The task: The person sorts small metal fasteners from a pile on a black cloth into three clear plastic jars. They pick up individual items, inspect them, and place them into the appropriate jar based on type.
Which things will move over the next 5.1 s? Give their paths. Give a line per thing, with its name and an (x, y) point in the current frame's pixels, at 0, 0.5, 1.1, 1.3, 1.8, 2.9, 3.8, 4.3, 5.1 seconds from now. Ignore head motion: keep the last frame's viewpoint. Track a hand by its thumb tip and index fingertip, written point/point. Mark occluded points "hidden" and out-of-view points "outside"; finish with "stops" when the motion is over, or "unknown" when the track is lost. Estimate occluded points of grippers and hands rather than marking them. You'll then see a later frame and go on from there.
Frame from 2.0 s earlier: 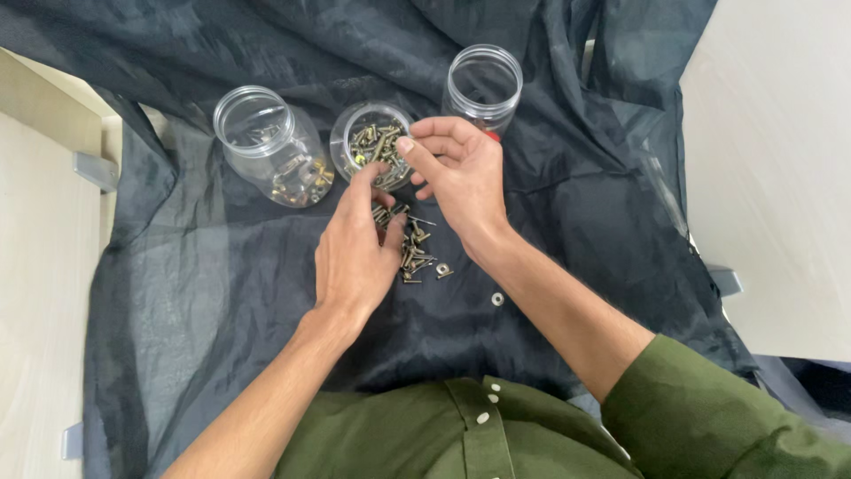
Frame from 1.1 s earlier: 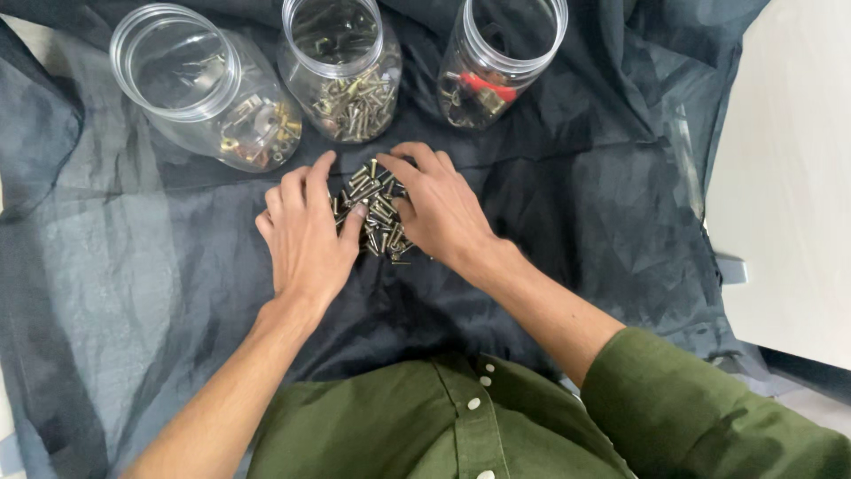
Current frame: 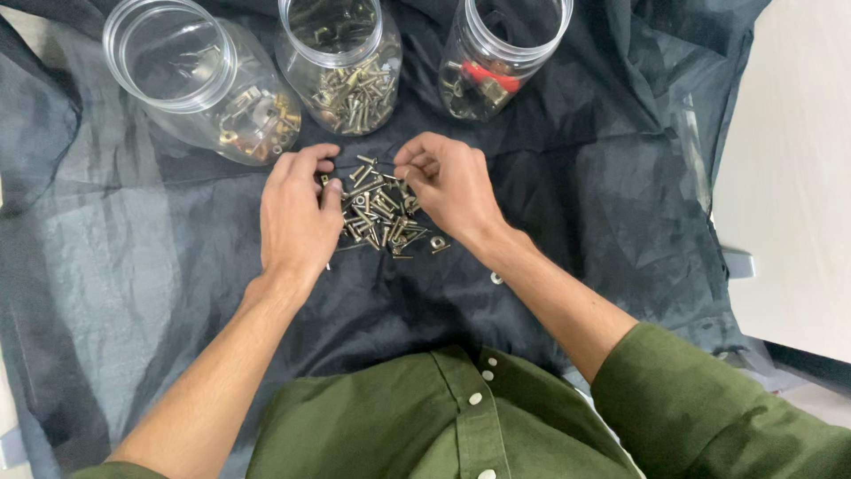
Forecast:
long metal bolt: hidden (362, 167) (349, 155) (346, 153) (352, 156) (351, 163) (350, 157) hidden hidden
short metal bolts: hidden hidden hidden hidden hidden (394, 190) (382, 166) (386, 169) (415, 169)
left hand: (335, 187)/(334, 155) (361, 180)/(355, 165) (345, 162)/(339, 150) (344, 161)/(337, 153) (348, 163)/(345, 156) (351, 174)/(347, 164) (348, 172)/(352, 166) (375, 200)/(362, 200) (353, 163)/(358, 150)
right hand: (404, 171)/(404, 164) (400, 201)/(398, 179) (402, 169)/(384, 160) (377, 183)/(372, 169) (386, 171)/(391, 162) (393, 164)/(382, 178) (374, 167)/(373, 171) (379, 176)/(362, 164) (372, 171)/(384, 168)

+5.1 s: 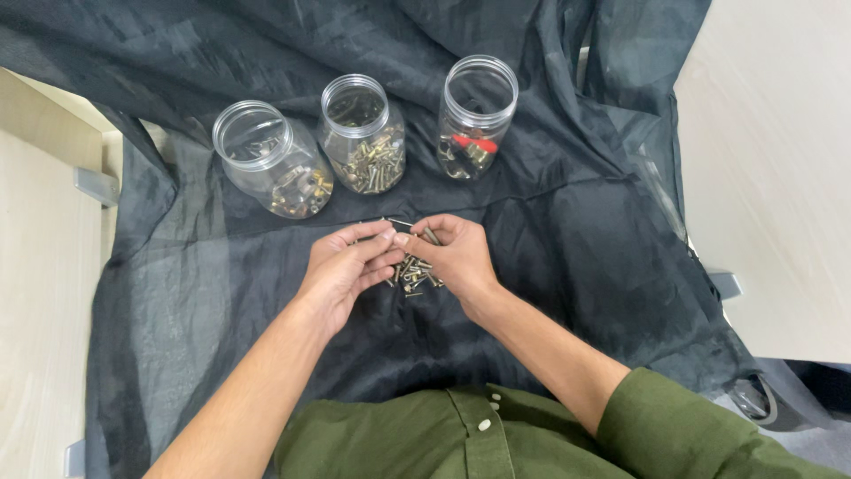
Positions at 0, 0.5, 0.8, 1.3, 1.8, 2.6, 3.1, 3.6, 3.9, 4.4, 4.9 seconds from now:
long metal bolt: hidden hidden hidden (420, 252) (416, 239) (361, 237) (367, 244) (371, 105) hidden hidden hidden
short metal bolts: (429, 236) (431, 237) (427, 246) (418, 259) (408, 249) (399, 222) (369, 264) hidden hidden hidden hidden
left hand: (385, 235)/(391, 228) (388, 227)/(399, 236) (386, 234)/(394, 232) (384, 252)/(396, 247) (348, 206)/(391, 229) (343, 209)/(387, 213) (360, 222)/(385, 228) (361, 107)/(384, 106) (368, 125)/(379, 112) (375, 199)/(392, 170) (385, 306)/(367, 245)
right hand: (398, 237)/(408, 237) (402, 232)/(409, 241) (394, 246)/(397, 245) (386, 273)/(390, 251) (421, 214)/(396, 218) (466, 170)/(369, 189) (386, 268)/(388, 203) (415, 337)/(414, 246) (415, 340)/(412, 249) (418, 309)/(406, 249) (452, 288)/(439, 248)

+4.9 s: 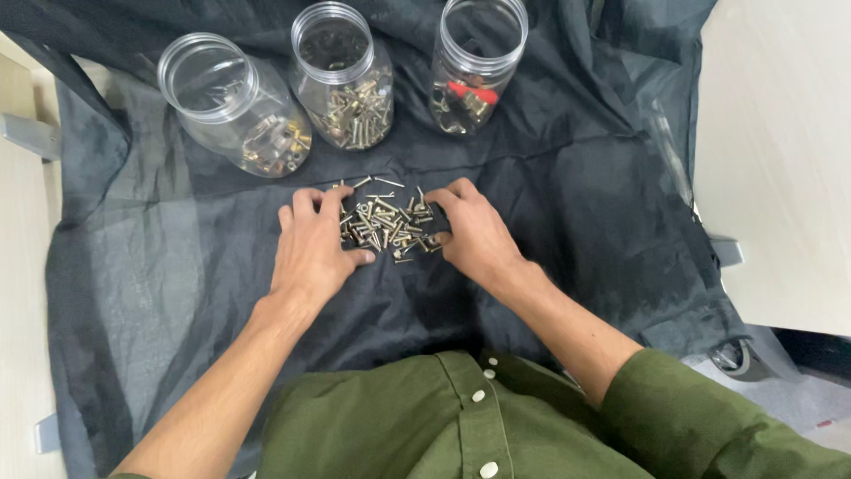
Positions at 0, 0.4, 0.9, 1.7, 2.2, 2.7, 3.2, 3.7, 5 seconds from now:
clear plastic jar of screws: (343, 76) (343, 76) (343, 76) (343, 76) (343, 76) (343, 76) (343, 76) (343, 76) (323, 85)
thin silver screws: hidden hidden hidden (421, 196) (417, 200) (401, 191) (408, 189) (396, 193) (390, 86)
left hand: (369, 261)/(346, 193) (368, 223)/(347, 179) (365, 202)/(369, 195) (379, 204)/(378, 196) (378, 202)/(375, 196) (377, 205)/(372, 195) (387, 194)/(380, 175) (393, 198)/(383, 187) (356, 140)/(337, 120)
right hand: (442, 241)/(427, 197) (426, 213)/(412, 191) (403, 199)/(399, 184) (431, 203)/(435, 197) (420, 210)/(432, 209) (404, 202)/(408, 192) (408, 200)/(409, 176) (400, 196)/(389, 178) (383, 82)/(377, 43)

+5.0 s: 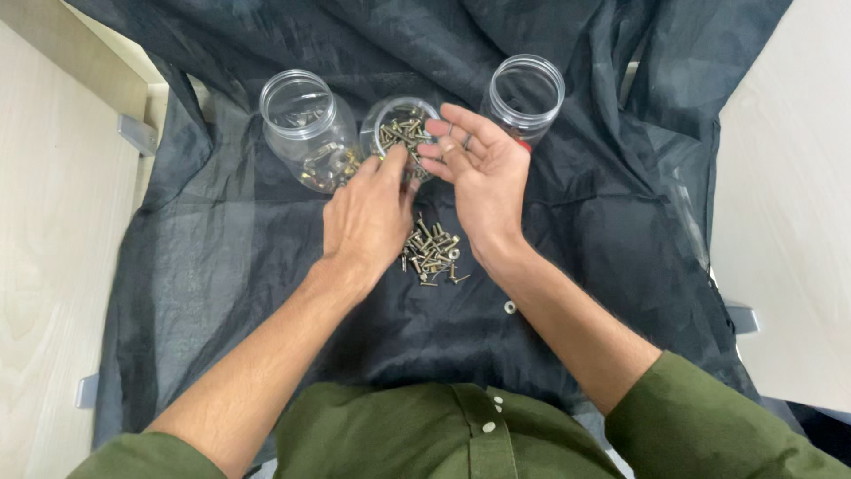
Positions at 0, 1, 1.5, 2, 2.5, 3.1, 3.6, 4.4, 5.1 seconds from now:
clear plastic jar of screws: (400, 137) (415, 143) (410, 136) (428, 158) stops
pile of loose metal fasteners: (431, 251) (431, 251) (431, 251) (422, 267) (429, 242) (434, 235) stops
left hand: (414, 183)/(401, 166) (425, 211)/(417, 169) (416, 202)/(412, 131) (421, 304)/(393, 240) (424, 273)/(405, 225) (384, 259)/(379, 242) (397, 254)/(391, 250) (404, 246)/(403, 242) (418, 152)/(407, 116)
right hand: (445, 139)/(443, 110) (435, 156)/(409, 131) (457, 223)/(451, 177) (439, 339)/(448, 256) (453, 261)/(450, 237) (477, 262)/(464, 245) (458, 276)/(453, 254) (447, 274)/(455, 260) (451, 272)/(458, 260)

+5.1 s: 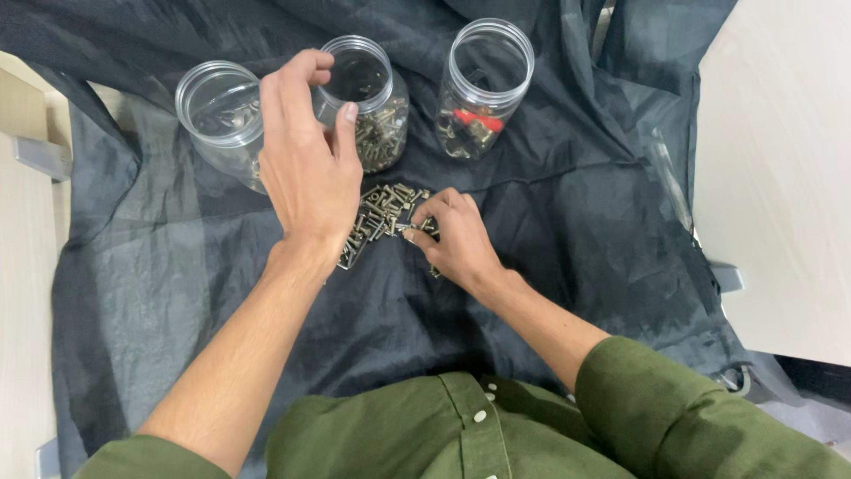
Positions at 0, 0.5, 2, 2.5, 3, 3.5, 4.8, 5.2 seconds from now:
silver bolt with nut: (404, 228) (406, 231) (417, 228) (417, 223) (381, 207) (402, 213) (377, 211) (392, 224)
left hand: (348, 107)/(324, 61) (363, 262)/(332, 210) (373, 207)/(369, 198) (377, 200)/(369, 197) (377, 198)/(389, 212) (361, 249)/(343, 218) (358, 195)/(354, 192) (354, 223)/(350, 215)
right hand: (411, 237)/(418, 223) (421, 237)/(423, 221) (416, 238)/(415, 222) (417, 229)/(410, 209) (383, 218)/(388, 197) (403, 217)/(407, 200) (384, 220)/(380, 198) (395, 234)/(395, 216)

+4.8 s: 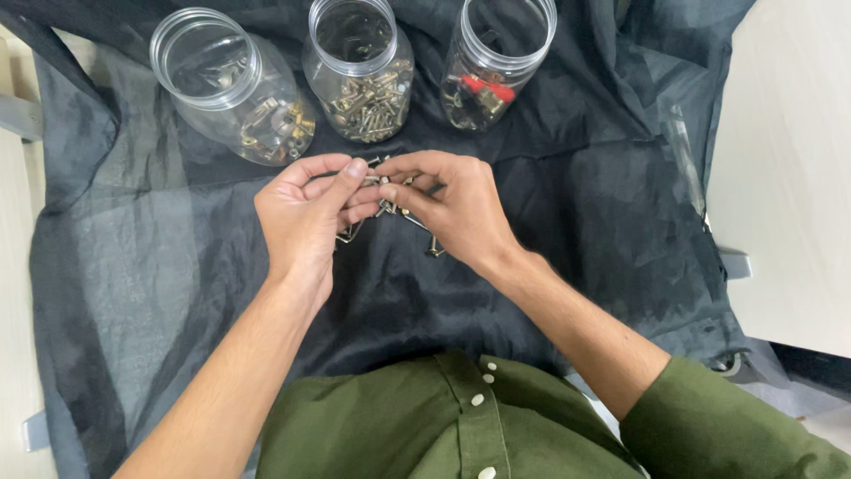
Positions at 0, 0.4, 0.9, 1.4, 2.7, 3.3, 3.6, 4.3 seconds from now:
silver bolt with nut: (379, 181) (394, 197) (393, 197) (392, 186) (404, 188) (411, 196) (404, 186) (404, 186)
left hand: (358, 163)/(354, 160) (353, 195)/(348, 186) (379, 172)/(370, 166) (380, 177)/(378, 170) (388, 195)/(398, 189) (408, 202)/(407, 196) (394, 187)/(396, 185) (397, 191)/(396, 191)
right hand: (386, 191)/(382, 167) (397, 207)/(397, 188) (397, 206)/(399, 191) (393, 197)/(393, 180) (409, 194)/(411, 169) (419, 173)/(418, 207) (426, 156)/(420, 176) (416, 163)/(423, 190)

